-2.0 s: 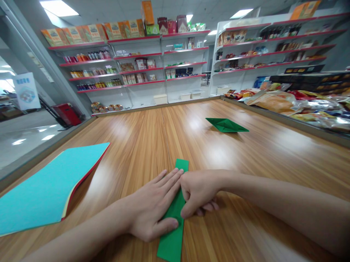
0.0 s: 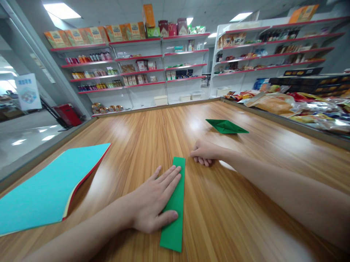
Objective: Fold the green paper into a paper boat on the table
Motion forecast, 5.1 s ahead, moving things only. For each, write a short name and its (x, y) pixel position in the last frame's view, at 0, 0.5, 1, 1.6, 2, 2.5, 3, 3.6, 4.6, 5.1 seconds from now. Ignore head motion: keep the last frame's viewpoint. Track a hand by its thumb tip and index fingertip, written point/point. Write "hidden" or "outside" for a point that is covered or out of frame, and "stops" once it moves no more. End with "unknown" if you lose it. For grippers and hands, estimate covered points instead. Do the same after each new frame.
green paper being folded: (176, 198) (172, 189) (171, 189) (172, 191) (174, 197) (176, 201) (179, 208) (178, 206) (167, 171) (164, 155)
right hand: (191, 157)/(197, 162) (184, 238)/(198, 226) (183, 233)/(195, 227) (184, 227)/(195, 224) (185, 207)/(194, 206) (187, 185)/(196, 185) (192, 159)/(199, 163) (191, 175)/(201, 174) (170, 170)/(171, 170) (167, 164)/(165, 149)

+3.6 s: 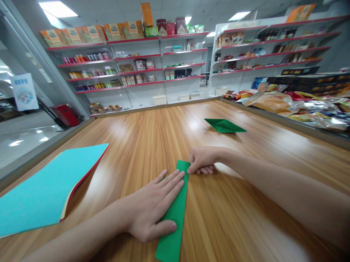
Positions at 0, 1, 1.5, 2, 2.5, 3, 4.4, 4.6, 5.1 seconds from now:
green paper being folded: (176, 206) (165, 171) (162, 154) (156, 162) (158, 158) (164, 158) (164, 178) (162, 186) (158, 197)
right hand: (189, 174)/(199, 173) (168, 169)/(169, 170) (165, 163)/(163, 149) (164, 175)/(159, 154) (166, 171)/(161, 142) (174, 166)/(160, 158) (183, 138)/(176, 154) (177, 145)/(175, 163) (171, 155)/(173, 174)

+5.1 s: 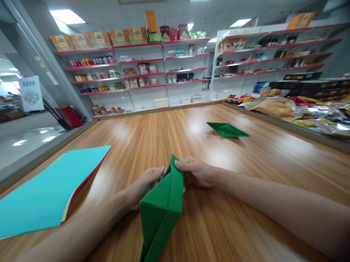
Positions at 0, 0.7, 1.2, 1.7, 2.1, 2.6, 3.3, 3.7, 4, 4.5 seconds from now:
green paper being folded: (162, 205) (160, 203) (168, 201) (165, 163) (167, 164) (172, 165) (169, 169) (168, 170) (168, 163) (163, 149)
left hand: (167, 169)/(178, 183) (165, 167)/(163, 175) (168, 162)/(162, 174) (155, 174)/(159, 174) (159, 172)/(162, 176) (163, 175)/(167, 179) (167, 184)/(169, 188) (168, 185)/(170, 189) (163, 174)/(166, 175) (164, 168)/(164, 162)
right hand: (176, 162)/(177, 181) (168, 163)/(168, 170) (172, 159)/(172, 167) (168, 176)/(175, 175) (170, 177)/(173, 178) (175, 168)/(178, 175) (175, 173)/(178, 179) (177, 171)/(177, 179) (175, 167)/(173, 174) (172, 180)/(165, 175)

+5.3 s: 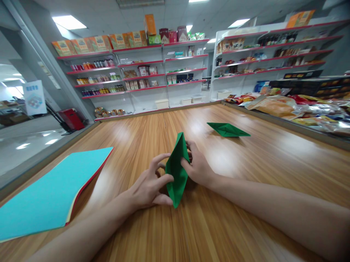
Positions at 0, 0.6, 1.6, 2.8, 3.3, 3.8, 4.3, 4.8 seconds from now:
green paper being folded: (177, 170) (170, 170) (172, 152) (176, 172) (168, 181) (168, 191) (173, 191) (167, 191)
left hand: (175, 199)/(173, 180) (166, 173)/(165, 152) (170, 166)/(170, 179) (169, 172)/(170, 159) (159, 168)/(163, 165) (157, 160)/(158, 166) (159, 158)/(157, 170) (162, 160)/(157, 172)
right hand: (181, 159)/(180, 144) (180, 163)/(175, 148) (168, 168)/(173, 175) (180, 161)/(176, 144) (178, 171)/(166, 148) (181, 177)/(159, 159) (186, 179)/(163, 167) (183, 179)/(165, 177)

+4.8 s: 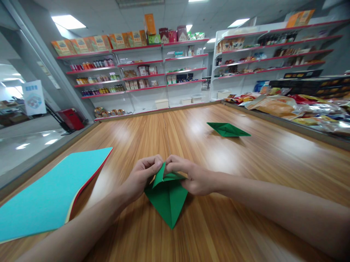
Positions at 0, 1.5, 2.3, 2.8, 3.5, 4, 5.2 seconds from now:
green paper being folded: (167, 195) (169, 166) (165, 164) (163, 176) (164, 166) (161, 159) (159, 156)
left hand: (162, 162)/(156, 175) (166, 180)/(168, 164) (165, 166)/(163, 164) (157, 159)/(160, 169) (158, 162)/(160, 164) (151, 156)/(155, 158) (152, 161)/(159, 172)
right hand: (183, 182)/(165, 180) (181, 147)/(181, 153) (179, 158)/(179, 160) (172, 160)/(178, 167) (177, 158)/(181, 168) (172, 166)/(178, 180) (166, 165)/(170, 181)

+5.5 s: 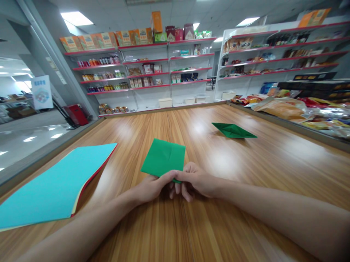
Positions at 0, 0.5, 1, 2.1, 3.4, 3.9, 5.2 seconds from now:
green paper being folded: (165, 159) (174, 150) (179, 163) (177, 165) (175, 166) (175, 172) (177, 174)
left hand: (176, 170)/(174, 188) (170, 156)/(172, 160) (172, 160)/(172, 160) (169, 160)/(171, 160) (170, 161)/(172, 167) (169, 166)/(169, 165) (181, 189)/(177, 164)
right hand: (175, 171)/(180, 195) (181, 158)/(185, 172) (181, 163)/(180, 174) (190, 148)/(193, 169) (185, 158)/(193, 176) (180, 167)/(191, 173) (179, 175)/(186, 147)

